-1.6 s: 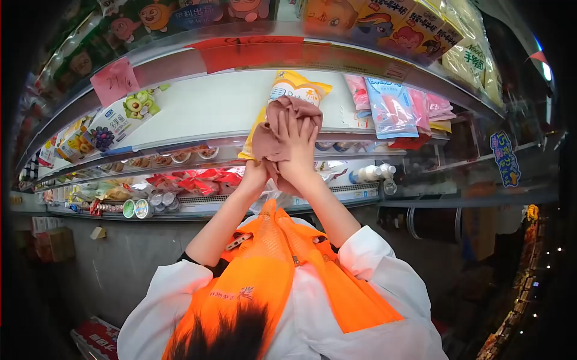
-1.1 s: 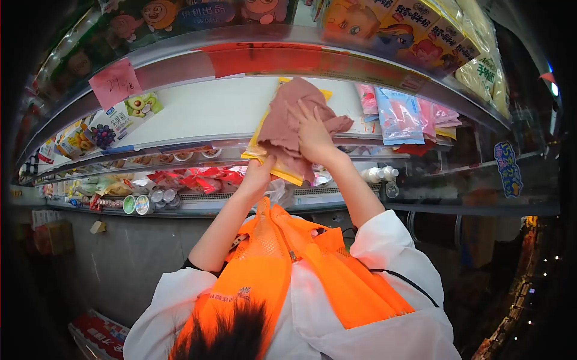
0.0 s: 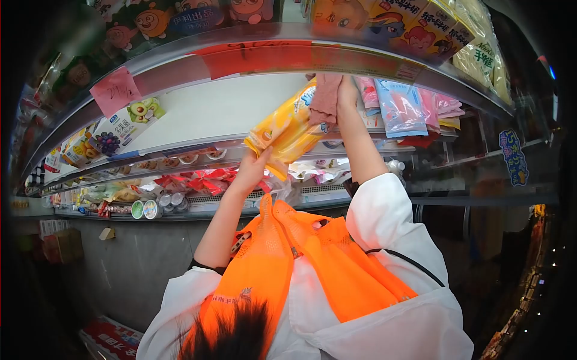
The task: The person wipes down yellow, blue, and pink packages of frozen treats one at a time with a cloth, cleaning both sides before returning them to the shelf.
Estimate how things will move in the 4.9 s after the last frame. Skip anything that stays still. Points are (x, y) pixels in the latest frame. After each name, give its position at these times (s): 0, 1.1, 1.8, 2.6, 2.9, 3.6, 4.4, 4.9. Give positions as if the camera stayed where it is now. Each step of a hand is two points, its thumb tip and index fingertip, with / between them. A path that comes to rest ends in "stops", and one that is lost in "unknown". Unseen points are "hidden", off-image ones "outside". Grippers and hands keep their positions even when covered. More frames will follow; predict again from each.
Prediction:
yellow frozen treat package: (288, 126) (307, 210) (313, 201) (316, 173) (346, 194) (329, 199) (328, 197) (320, 167)
dusty pink cloth: (325, 97) (334, 178) (350, 179) (347, 192) (378, 176) (368, 188) (361, 177) (371, 202)
left hand: (271, 148)/(269, 138) (288, 208)/(302, 193) (299, 205)/(308, 198) (303, 163)/(305, 158) (327, 206)/(338, 194) (302, 202)/(310, 190) (308, 205)/(310, 202) (270, 179)/(278, 163)
right hand: (342, 70)/(328, 71) (314, 177)/(323, 157) (338, 166)/(354, 163) (331, 176)/(344, 165) (349, 180)/(352, 164) (352, 187)/(356, 179) (346, 166)/(343, 170) (381, 180)/(369, 177)

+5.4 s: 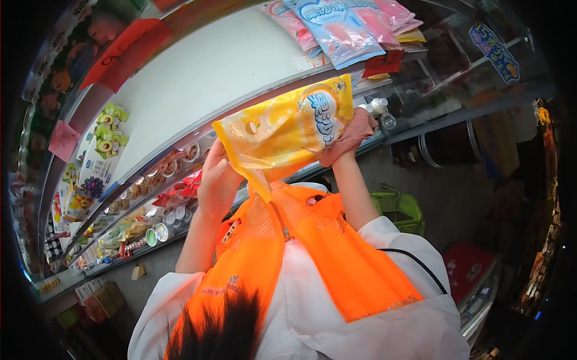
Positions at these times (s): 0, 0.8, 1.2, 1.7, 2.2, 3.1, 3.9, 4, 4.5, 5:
yellow frozen treat package: (287, 129) (292, 139) (266, 130) (251, 125) (251, 114) (304, 132) (297, 184) (285, 192) (321, 203) (231, 235)
dusty pink cloth: (352, 135) (375, 117) (306, 123) (352, 115) (326, 123) (364, 111) (388, 149) (396, 175) (376, 163) (351, 171)
left hand: (213, 156)/(238, 131) (285, 135)/(282, 124) (260, 122)/(260, 116) (223, 122)/(234, 113) (230, 125)/(234, 112) (236, 197)/(231, 150) (279, 224)/(255, 205) (271, 236)/(248, 218) (318, 259)/(295, 243) (233, 283)/(222, 260)
right hand: (359, 107)/(350, 108) (375, 86)/(368, 85) (298, 107)/(304, 99) (328, 92)/(329, 89) (315, 96)/(309, 101) (369, 94)/(361, 93) (355, 138)/(350, 135) (350, 183)/(351, 166) (350, 136)/(347, 129) (313, 170)/(318, 163)

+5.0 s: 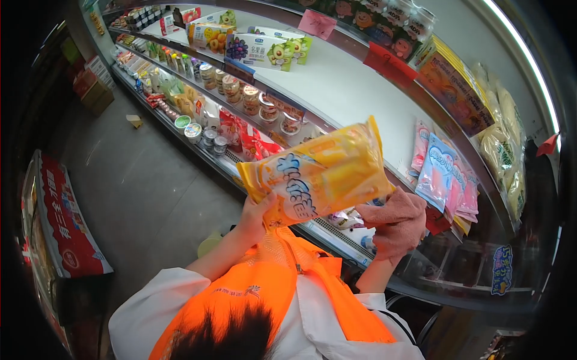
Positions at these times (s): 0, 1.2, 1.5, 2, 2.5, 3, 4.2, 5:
yellow frozen treat package: (317, 175) (262, 117) (278, 122) (262, 115) (279, 153) (277, 149) (282, 127) (293, 188)
dusty pink cloth: (397, 220) (274, 170) (292, 192) (243, 164) (326, 183) (344, 201) (290, 148) (323, 215)
left hand: (274, 193)/(280, 179) (231, 89)/(243, 90) (234, 88)/(251, 86) (245, 79)/(267, 78) (241, 129)/(257, 134) (250, 124)/(262, 134) (261, 103)/(280, 106) (258, 170)/(262, 171)
right hand: (383, 201)/(389, 201) (274, 156)/(275, 151) (297, 169)/(301, 173) (278, 129)/(261, 126) (334, 173)/(332, 170) (337, 211)/(333, 195) (278, 132)/(290, 126) (341, 200)/(335, 192)

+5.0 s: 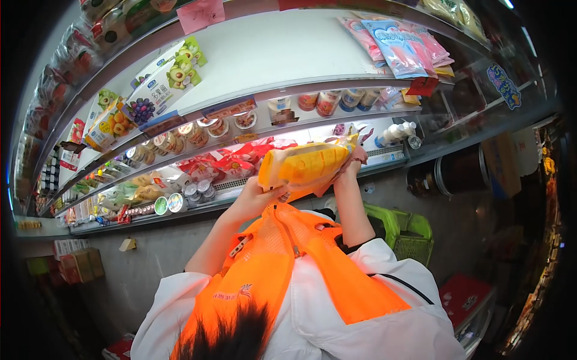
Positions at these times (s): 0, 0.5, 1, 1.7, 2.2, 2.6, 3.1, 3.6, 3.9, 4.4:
yellow frozen treat package: (307, 166) (290, 174) (306, 173) (279, 165) (234, 192) (266, 184) (266, 189) (258, 187) stops
dusty pink cloth: (350, 162) (378, 151) (343, 143) (336, 175) (378, 184) (357, 214) (361, 216) (388, 182) (436, 165) (482, 163)
left hand: (283, 189)/(285, 185) (254, 195)/(258, 193) (259, 201)/(263, 200) (249, 190)/(252, 187) (226, 194)/(228, 188) (253, 185)/(254, 183) (250, 188)/(249, 190) (281, 175)/(284, 175) (379, 98)/(380, 96) (405, 53)/(403, 58)
right hand: (353, 138)/(340, 136) (361, 147)/(368, 142) (338, 141)/(342, 142) (330, 163)/(332, 163) (363, 183)/(375, 174) (350, 208)/(358, 200) (354, 217)/(358, 213) (382, 183)/(384, 183) (430, 162)/(432, 161) (467, 153)/(470, 150)

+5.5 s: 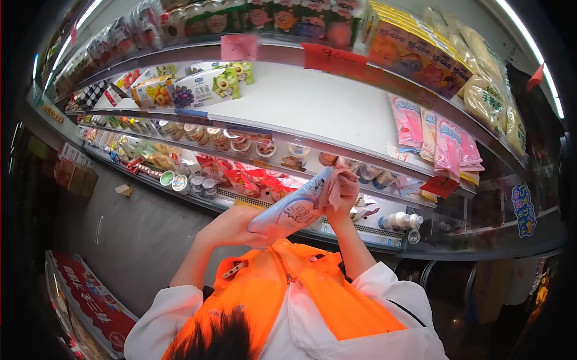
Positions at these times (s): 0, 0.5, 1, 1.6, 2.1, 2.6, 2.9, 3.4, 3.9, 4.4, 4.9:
dusty pink cloth: (341, 187) (320, 173) (328, 188) (320, 173) (299, 192) (333, 186) (303, 193) (316, 188) (308, 201) (316, 198) (332, 194)
blue frozen treat package: (293, 209) (269, 201) (268, 192) (278, 203) (255, 196) (271, 196) (260, 183) (247, 193) (258, 194) (218, 179) (251, 192)
left hand: (262, 237)/(270, 219) (241, 229)/(244, 203) (241, 214)/(244, 200) (253, 219)/(256, 203) (232, 220)/(234, 206) (245, 220)/(244, 207) (246, 217)/(244, 199) (230, 193)/(233, 181) (236, 203)/(241, 190) (185, 180)/(206, 168) (184, 179)/(197, 165)
right hand: (327, 180)/(331, 175) (335, 163)/(318, 157) (303, 179)/(307, 177) (335, 160)/(332, 156) (293, 185)/(296, 177) (316, 171)/(325, 173) (287, 173)/(289, 161) (353, 167)/(334, 168) (304, 195)/(304, 188) (333, 182)/(318, 188) (330, 188)/(332, 176)

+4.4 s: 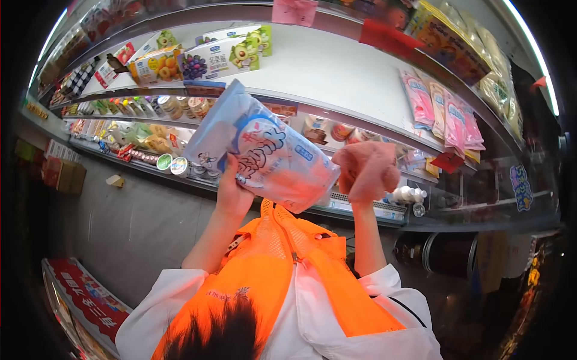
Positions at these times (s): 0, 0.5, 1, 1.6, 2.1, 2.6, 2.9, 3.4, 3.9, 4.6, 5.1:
dusty pink cloth: (367, 168) (373, 165) (371, 166) (380, 176) (367, 150) (379, 174) (359, 165) (377, 152) (328, 166) (342, 112) (400, 145)
blue frozen treat package: (263, 151) (296, 165) (331, 188) (315, 177) (324, 179) (306, 165) (317, 175) (293, 150) (292, 109) (318, 159) (294, 141)
left hand: (229, 153)/(249, 139) (219, 153)/(230, 137) (323, 193)/(332, 171) (311, 188)/(312, 170) (313, 189)/(308, 173) (294, 173)/(293, 162) (304, 185)/(306, 170) (285, 158)/(281, 147) (269, 125)/(265, 116) (301, 181)/(300, 162) (276, 149)/(276, 138)
right hand: (384, 152)/(368, 158) (373, 158)/(372, 148) (385, 159)/(371, 159) (360, 172)/(367, 167) (373, 147)/(368, 136) (358, 171)/(368, 158) (362, 156)/(360, 151) (404, 144)/(394, 128) (303, 168)/(314, 151) (373, 105)/(365, 99) (369, 131)/(379, 130)

